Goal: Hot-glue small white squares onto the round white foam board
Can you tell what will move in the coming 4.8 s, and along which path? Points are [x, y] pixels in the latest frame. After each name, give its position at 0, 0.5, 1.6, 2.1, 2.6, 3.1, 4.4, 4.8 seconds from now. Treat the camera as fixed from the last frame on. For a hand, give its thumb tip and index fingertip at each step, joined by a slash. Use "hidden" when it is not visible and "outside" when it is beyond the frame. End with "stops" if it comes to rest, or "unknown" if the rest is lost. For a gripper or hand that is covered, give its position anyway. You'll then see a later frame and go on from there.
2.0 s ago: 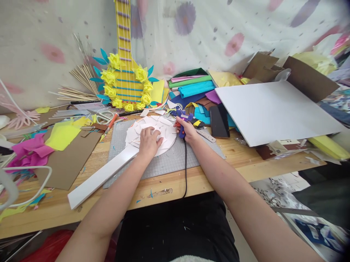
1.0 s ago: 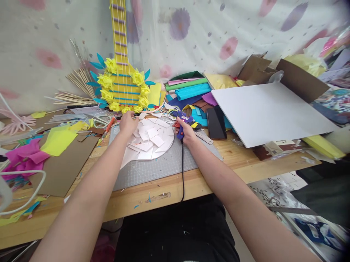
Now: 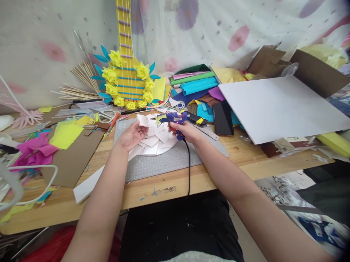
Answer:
blue hot glue gun: [175, 118] [169, 122] [172, 122] [172, 121] [170, 122] [169, 124] [170, 122] [171, 121]
left hand: [139, 120]/[143, 120] [142, 124]/[145, 121] [138, 122]/[143, 122] [144, 124]/[147, 125] stops
right hand: [170, 124]/[170, 127] [163, 128]/[167, 132] [163, 127]/[171, 132] [166, 125]/[171, 129] [164, 126]/[169, 129] [164, 130]/[166, 132] [164, 128]/[170, 132] [164, 127]/[170, 130]

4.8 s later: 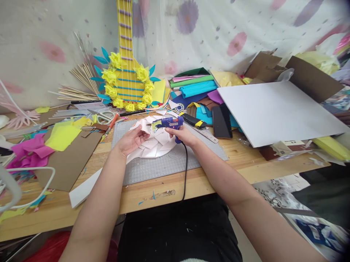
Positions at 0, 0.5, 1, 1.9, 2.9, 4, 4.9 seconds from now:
blue hot glue gun: [171, 123] [190, 111] [193, 113] [192, 114] [190, 115] [190, 116] [196, 112]
small white foam square: [145, 127] [145, 121] [174, 129] [172, 131] stops
left hand: [143, 125]/[146, 125] [147, 124]/[145, 121] [172, 136]/[173, 129] [167, 137]/[171, 127] [166, 142]/[170, 132] [149, 127]/[140, 117] [174, 116]/[176, 111]
right hand: [163, 129]/[169, 132] [184, 112]/[184, 119] [188, 111]/[188, 118] [185, 112]/[186, 119] [182, 114]/[184, 119] [182, 114]/[184, 119] [194, 107]/[192, 116]

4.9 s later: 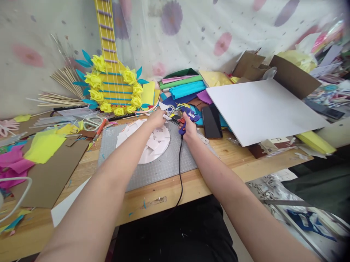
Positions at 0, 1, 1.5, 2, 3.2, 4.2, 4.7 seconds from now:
blue hot glue gun: [186, 114] [183, 116] [176, 119] [174, 119] [189, 111] [181, 116] [174, 119]
round white foam board with long neck: [143, 141] [143, 141] [141, 144] hidden [135, 149] stops
white foam rectangle piece: hidden [151, 115] [125, 118] hidden hidden hidden [127, 115]
tiny white foam square: hidden hidden hidden hidden [158, 110] [145, 128] [141, 119]
left hand: [164, 119]/[167, 114] [147, 119]/[143, 118] [127, 129]/[126, 132] unknown
right hand: [183, 110]/[183, 118] [177, 113]/[177, 118] [167, 120]/[169, 122] [168, 118]/[169, 125] [186, 110]/[184, 116] [174, 114]/[174, 120] [166, 120]/[167, 127]

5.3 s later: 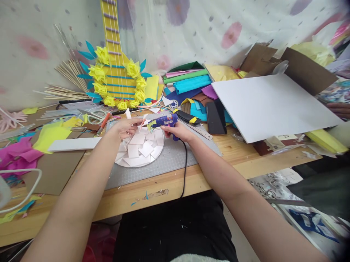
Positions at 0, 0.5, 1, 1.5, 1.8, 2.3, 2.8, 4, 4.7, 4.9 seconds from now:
blue hot glue gun: [166, 121] [166, 120] [169, 118] [176, 114] [180, 112] [180, 113] [180, 112] [174, 116] stops
white foam rectangle piece: [128, 114] [129, 115] [129, 116] [131, 115] [130, 114] [129, 114] [128, 113] [117, 122] [129, 123] [137, 124]
tiny white foam square: [144, 120] [144, 122] [145, 124] [146, 123] [150, 123] [149, 126] [148, 124] hidden hidden hidden
left hand: [146, 121]/[143, 121] [146, 123]/[145, 122] [146, 125]/[144, 123] [144, 124]/[141, 123] [142, 124]/[148, 125] [144, 127]/[147, 128] [143, 120]/[143, 117] [133, 126]/[133, 125] [130, 113]/[133, 122] [139, 118]/[136, 124]
right hand: [160, 127]/[166, 132] [160, 127]/[168, 132] [162, 124]/[170, 129] [167, 117]/[173, 124] [171, 113]/[177, 121] [170, 113]/[176, 121] [170, 113]/[175, 121] [166, 118]/[171, 125] stops

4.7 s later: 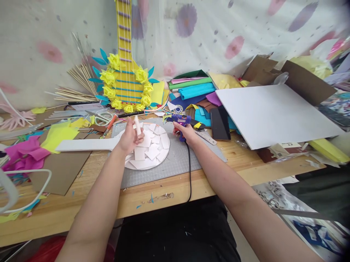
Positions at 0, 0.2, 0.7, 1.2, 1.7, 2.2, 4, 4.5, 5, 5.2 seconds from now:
blue hot glue gun: [180, 120] [180, 120] [167, 127] [164, 130] [167, 128] [169, 125] [172, 123] [167, 129] [172, 124] [177, 120]
white foam rectangle piece: [137, 126] [145, 126] [139, 125] [140, 127] [141, 127] [143, 131] hidden [143, 132] stops
left hand: [139, 116]/[141, 124] [147, 121]/[143, 127] [139, 122]/[140, 124] [142, 120]/[140, 125] [143, 122]/[142, 127] [148, 125]/[144, 130] unknown
right hand: [172, 122]/[175, 129] [172, 122]/[175, 129] [161, 134]/[163, 136] [158, 137]/[164, 141] [160, 135]/[166, 138] [162, 129]/[169, 135] [164, 128]/[169, 132] [161, 137]/[165, 137] [165, 129]/[170, 133] [170, 122]/[172, 130]

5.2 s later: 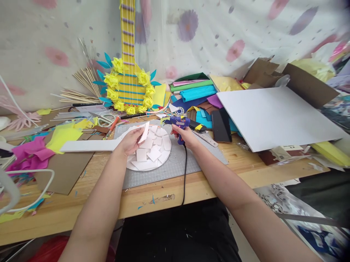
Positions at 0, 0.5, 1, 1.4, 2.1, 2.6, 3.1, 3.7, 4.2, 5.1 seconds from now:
blue hot glue gun: [178, 122] [183, 122] [185, 121] [185, 122] [186, 122] [186, 122] [188, 121] [190, 119] [190, 119] [176, 125]
white foam rectangle piece: [144, 132] [152, 122] [161, 131] [162, 132] [163, 134] [162, 134] [162, 133] [162, 133] [162, 133] hidden
small white foam square: [161, 116] [161, 116] [161, 116] [161, 116] [161, 116] [161, 116] [161, 116] [163, 116] [163, 118] [146, 126]
left hand: [148, 127]/[147, 131] [153, 124]/[150, 124] [163, 135]/[159, 135] [163, 137]/[159, 137] [163, 138]/[161, 138] [164, 137]/[161, 138] [154, 140]/[160, 140] [159, 119]/[165, 115] [159, 121]/[164, 116] [147, 125]/[148, 121]
right hand: [171, 124]/[174, 132] [179, 119]/[179, 128] [179, 117]/[179, 127] [179, 117]/[179, 127] [179, 117]/[180, 127] [180, 117]/[179, 126] [182, 115]/[181, 125] [185, 115]/[185, 123] [184, 115]/[184, 124] [168, 129]/[173, 135]

